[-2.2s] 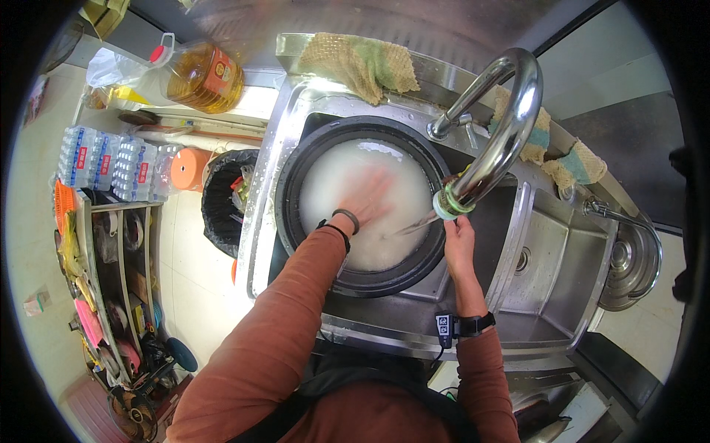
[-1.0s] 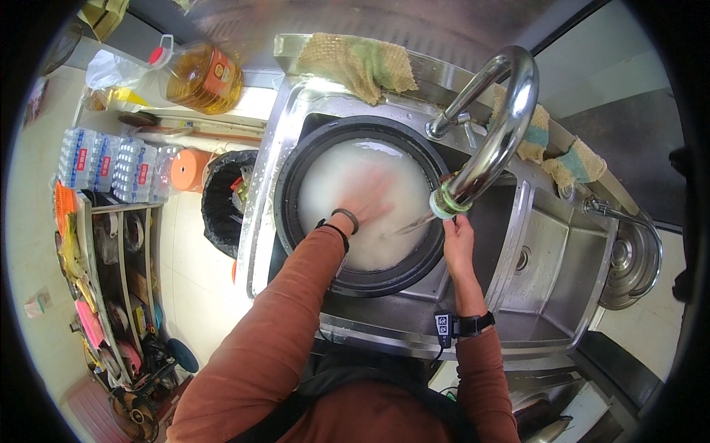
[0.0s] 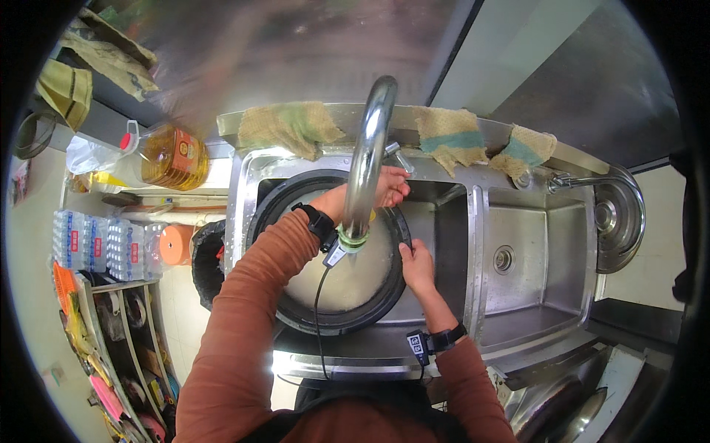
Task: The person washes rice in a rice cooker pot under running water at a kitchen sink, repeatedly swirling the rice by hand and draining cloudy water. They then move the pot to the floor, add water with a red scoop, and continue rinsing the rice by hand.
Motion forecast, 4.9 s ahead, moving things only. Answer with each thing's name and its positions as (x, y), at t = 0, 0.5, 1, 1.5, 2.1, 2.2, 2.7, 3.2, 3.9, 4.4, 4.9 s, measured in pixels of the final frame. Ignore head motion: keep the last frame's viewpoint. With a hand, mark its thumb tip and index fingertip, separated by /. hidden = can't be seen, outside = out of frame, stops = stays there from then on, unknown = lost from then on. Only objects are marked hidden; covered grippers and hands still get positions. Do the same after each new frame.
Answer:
black rice cooker pot: (333, 253) (333, 251) (335, 256) (322, 350) (267, 421) (265, 425) (260, 441) (253, 435) (257, 412) stops
left hand: (403, 181)/(409, 175) (308, 196)/(312, 179) (284, 203)/(282, 187) (227, 310)/(219, 289) (223, 425)/(214, 419) (230, 432)/(221, 427) outside outside (256, 426)/(253, 426) (263, 422)/(259, 421) (262, 403)/(262, 402)
right hand: (402, 244)/(408, 250) (403, 244)/(408, 246) (415, 244)/(420, 242) (430, 293)/(431, 278) (265, 379)/(272, 374) (256, 384)/(261, 378) (237, 412)/(235, 403) (234, 411)/(237, 407) (238, 397)/(239, 393) stops

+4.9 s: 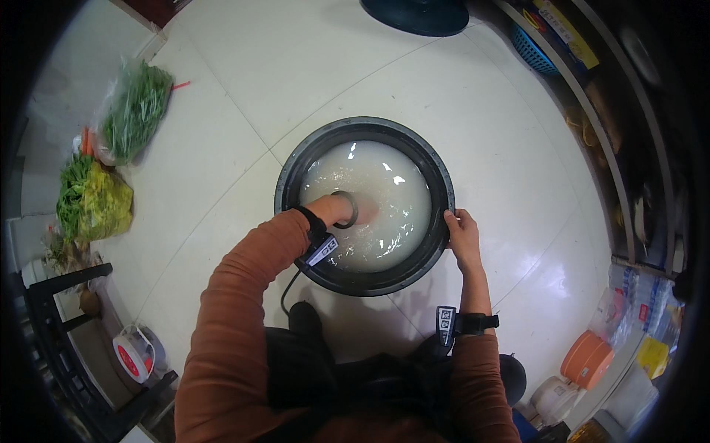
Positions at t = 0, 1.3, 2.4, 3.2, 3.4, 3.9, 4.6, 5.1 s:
left hand: (367, 220)/(369, 217) (368, 218)/(373, 208) (389, 219)/(390, 187) (384, 217)/(387, 194) (385, 213)/(387, 191) (379, 219)/(374, 212) (383, 212)/(380, 189) (388, 205)/(388, 179)

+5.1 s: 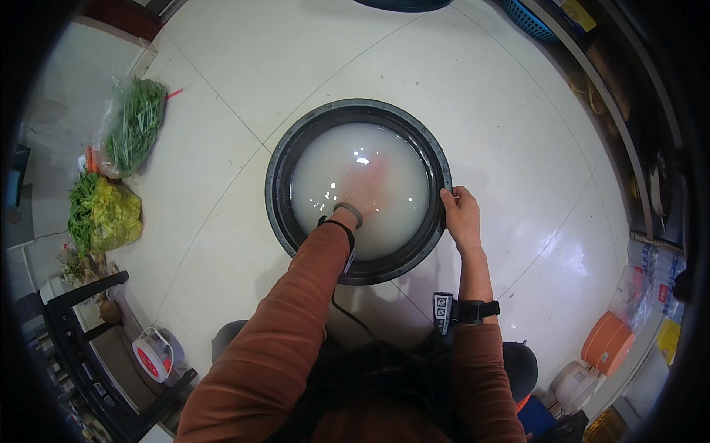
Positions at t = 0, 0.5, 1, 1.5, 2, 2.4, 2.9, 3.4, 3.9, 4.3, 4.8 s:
left hand: (388, 188)/(385, 162) (390, 197)/(385, 169) (391, 191)/(385, 161) (388, 187)/(387, 161) (388, 185)/(385, 165) (390, 189)/(386, 164) (381, 192)/(375, 160) (381, 191)/(374, 164) (379, 191)/(371, 173) (382, 196)/(373, 173) (380, 195)/(373, 179)

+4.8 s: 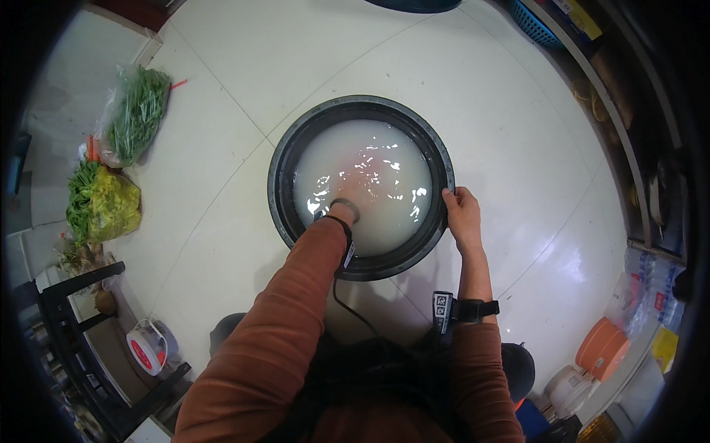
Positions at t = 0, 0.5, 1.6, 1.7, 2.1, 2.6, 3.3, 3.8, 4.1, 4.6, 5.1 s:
left hand: (382, 193)/(374, 177) (381, 193)/(372, 184) (384, 186)/(382, 163) (383, 187)/(382, 166) (385, 184)/(378, 160) (385, 188)/(380, 164) (340, 139)/(348, 143) (357, 174)/(364, 164) (378, 208)/(387, 180) unknown
right hand: (446, 191)/(447, 197) (445, 193)/(445, 200) (444, 191)/(446, 202) (444, 191)/(446, 202) (444, 192)/(447, 201) (445, 192)/(446, 203) (462, 183)/(464, 178) (441, 186)/(440, 177) (483, 224)/(476, 208) unknown

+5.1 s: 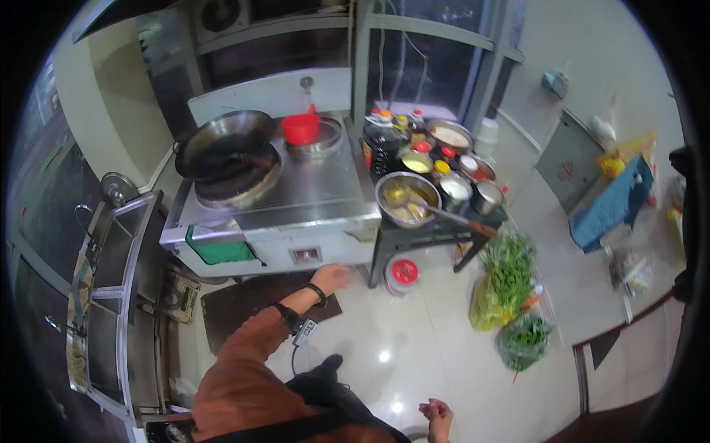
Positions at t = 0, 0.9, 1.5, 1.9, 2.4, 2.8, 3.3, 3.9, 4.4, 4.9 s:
red plastic scoop: (301, 128) (300, 124) (316, 125) (324, 124) (338, 145) (400, 365) outside outside outside outside
left hand: (346, 274)/(350, 272) (310, 142)/(303, 131) (298, 123)/(303, 127) (309, 118)/(308, 122) (313, 131)/(312, 126) (377, 313)/(394, 315) (418, 403)/(427, 409) (401, 352)/(407, 357) (402, 357)/(408, 361) (405, 360)/(411, 364)
right hand: (432, 400)/(430, 397) (391, 305)/(391, 306) (364, 285)/(363, 284) (359, 285)/(360, 287) (373, 297)/(378, 297) (380, 422)/(376, 413) outside outside outside outside

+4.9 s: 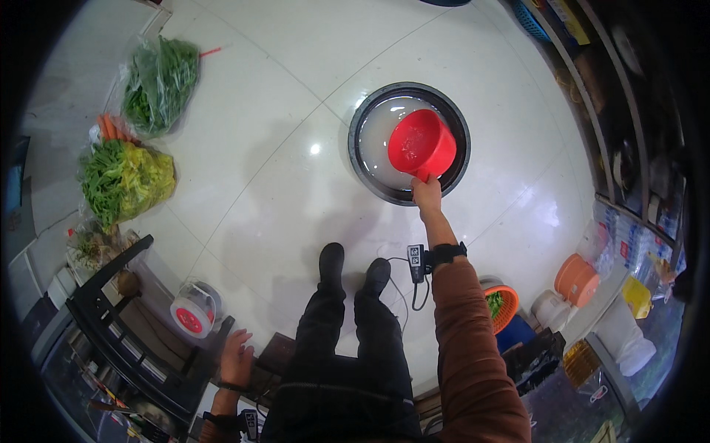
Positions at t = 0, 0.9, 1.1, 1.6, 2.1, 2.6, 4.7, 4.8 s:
red plastic scoop: (422, 144) (537, 422) outside outside outside hidden hidden hidden
left hand: (250, 351)/(249, 336) (300, 317)/(318, 304) (379, 351)/(396, 340) (408, 418)/(415, 408) (424, 399)/(430, 385) (383, 178)/(379, 171) (413, 150)/(415, 133) (412, 150)/(415, 133)
right hand: (415, 181)/(419, 178) outside outside outside outside (432, 401)/(440, 385) (438, 208)/(444, 199) (438, 208)/(444, 199)

